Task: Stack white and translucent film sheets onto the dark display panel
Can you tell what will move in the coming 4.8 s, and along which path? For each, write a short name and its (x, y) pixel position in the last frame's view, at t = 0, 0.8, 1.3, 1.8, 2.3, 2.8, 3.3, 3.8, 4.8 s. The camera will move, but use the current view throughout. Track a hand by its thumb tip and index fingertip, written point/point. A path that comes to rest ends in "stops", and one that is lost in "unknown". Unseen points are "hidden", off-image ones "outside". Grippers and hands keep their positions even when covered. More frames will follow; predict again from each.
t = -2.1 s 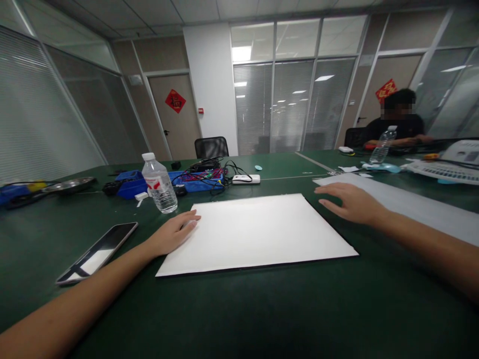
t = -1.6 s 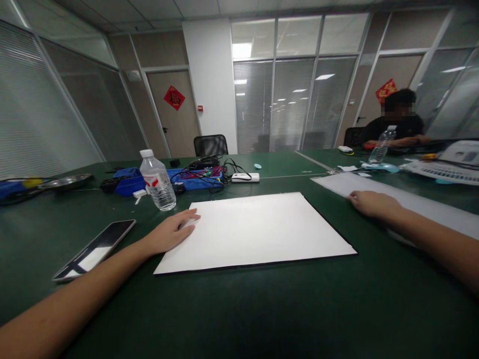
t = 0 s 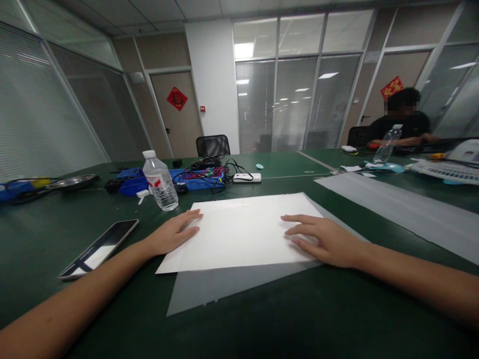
translucent film sheet: (262, 242) (259, 230) (253, 230) stops
translucent film sheet: (408, 206) (408, 206) (408, 206) (408, 206) (405, 205) (395, 207) (395, 207) (395, 207) (355, 199)
right hand: (297, 244)/(286, 239) (295, 271)/(276, 241) (298, 268)/(277, 249) (301, 237)/(283, 224) (351, 200)/(360, 205) (343, 202)/(349, 203) (342, 201)/(349, 204) (334, 203)/(347, 204) (326, 198)/(322, 186)

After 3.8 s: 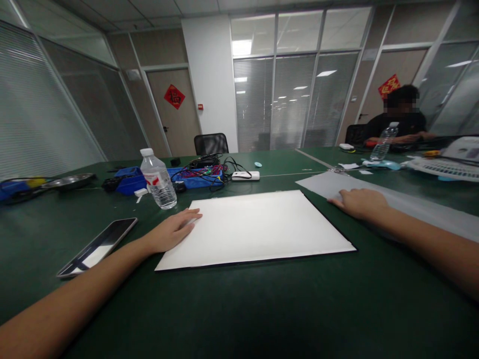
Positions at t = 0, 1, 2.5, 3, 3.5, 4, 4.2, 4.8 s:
dark display panel: (257, 261) (257, 261) (257, 261) (257, 261) (257, 261) (257, 261) (257, 261) (236, 263)
translucent film sheet: (389, 202) (350, 195) (260, 225) (249, 227) (244, 218) (242, 219) (242, 219) (242, 225)
left hand: (195, 225)/(201, 216) (193, 225)/(199, 216) (194, 225)/(202, 216) (194, 226)/(201, 216) (193, 218)/(200, 210) (189, 216)/(200, 208) (191, 210)/(196, 202) (211, 201)/(212, 199)
right hand: (330, 199)/(343, 201) (322, 194)/(319, 183) (297, 221)/(292, 214) (297, 228)/(285, 217) (287, 219)/(277, 210) (293, 227)/(277, 210) (294, 270)/(262, 225) (274, 263)/(254, 251)

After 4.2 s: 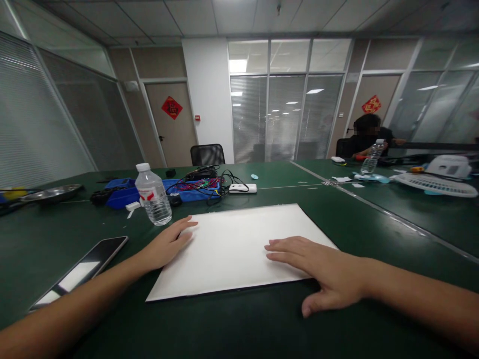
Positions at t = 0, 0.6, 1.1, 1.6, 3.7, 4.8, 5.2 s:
dark display panel: (247, 289) (240, 301) (236, 302) (224, 293) (365, 201) (352, 201) (316, 243)
white sheet: (245, 246) (246, 248) (248, 249) (247, 241) hidden hidden (388, 228)
translucent film sheet: (245, 246) (246, 251) (247, 253) (245, 245) hidden hidden (386, 231)
left hand: (191, 234)/(196, 224) (212, 222)/(213, 220) (209, 224)/(212, 220) (206, 213)/(207, 212) (172, 258)/(178, 242) (175, 257)/(179, 241) (181, 255)/(183, 240)
right hand: (306, 310)/(269, 257) (285, 302)/(262, 287) (278, 323)/(262, 318) (283, 304)/(266, 289) (384, 177)/(393, 169) (361, 194)/(362, 198) (330, 263)/(312, 250)

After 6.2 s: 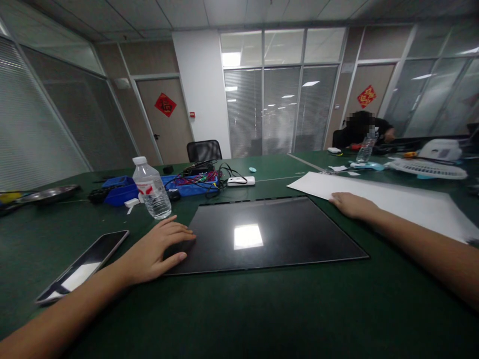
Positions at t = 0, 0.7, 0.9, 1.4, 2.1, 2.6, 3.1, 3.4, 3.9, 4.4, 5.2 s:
translucent film sheet: hidden hidden (386, 201) (386, 201) (386, 201) (386, 201) (386, 201) (386, 201) (387, 201) (304, 214) (262, 236)
translucent film sheet: (378, 199) (368, 203) (321, 210) (299, 217) (266, 224) (249, 235) (249, 236) (249, 236) (249, 236) (249, 236) hidden
left hand: (185, 254)/(197, 239) (186, 249)/(199, 233) (184, 246)/(194, 230) (184, 247)/(195, 231) (186, 245)/(192, 231) (186, 246)/(191, 224) (185, 248)/(193, 229) stops
right hand: (331, 199)/(332, 199) (321, 202)/(317, 198) (304, 225)/(299, 223) (308, 214)/(311, 219) (305, 220)/(306, 223) (306, 237)/(293, 232) (309, 227)/(296, 219) (334, 199)/(340, 188) (337, 196)/(338, 198) (306, 234)/(299, 231) (302, 226)/(303, 227)

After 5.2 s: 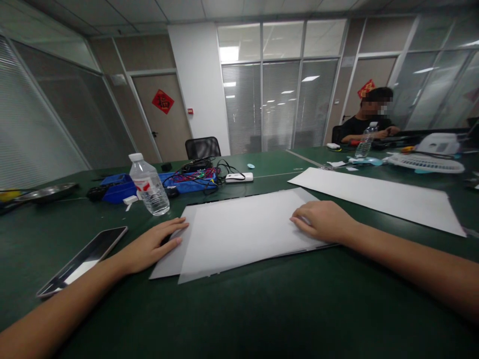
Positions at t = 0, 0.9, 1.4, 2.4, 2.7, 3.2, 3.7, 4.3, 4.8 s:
translucent film sheet: (254, 229) (243, 228) (244, 229) (244, 229) hidden hidden hidden hidden hidden
translucent film sheet: (374, 193) (374, 193) (374, 193) (301, 206) (277, 218) (266, 222) (256, 233) (239, 231) (235, 233)
right hand: (294, 220)/(296, 221) (287, 245)/(276, 229) (303, 211)/(295, 201) (302, 219)/(298, 219) (298, 236)/(289, 232) (301, 222)/(296, 221) (302, 215)/(299, 215) (290, 229)/(286, 222) (302, 209)/(297, 206)

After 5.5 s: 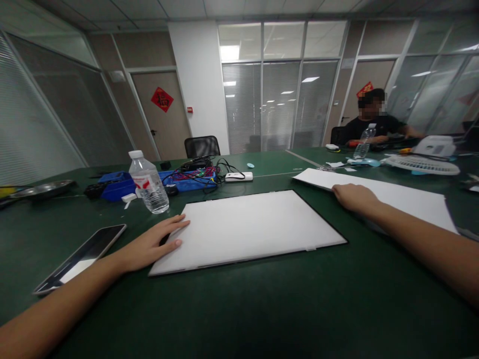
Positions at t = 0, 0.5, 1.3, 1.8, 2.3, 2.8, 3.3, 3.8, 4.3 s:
dark display panel: hidden hidden hidden hidden hidden hidden (246, 260) (241, 249) (237, 231)
white sheet: (376, 193) (294, 200) (264, 219) (248, 226) (245, 227) (244, 228) (244, 228) (241, 220) (241, 212)
left hand: (180, 241)/(188, 222) (182, 241)/(188, 222) (180, 241)/(187, 219) (180, 240)/(187, 220) (179, 240)/(187, 221) (181, 241)/(188, 220) (182, 243)/(188, 220) (171, 229)/(184, 218) (172, 238)/(181, 221)
right hand: (331, 191)/(336, 193) (300, 218)/(298, 217) (301, 207)/(302, 210) (300, 212)/(300, 214) (296, 220)/(293, 219) (295, 244)/(280, 227) (291, 255)/(275, 235) (300, 248)/(280, 247) (306, 226)/(292, 221)

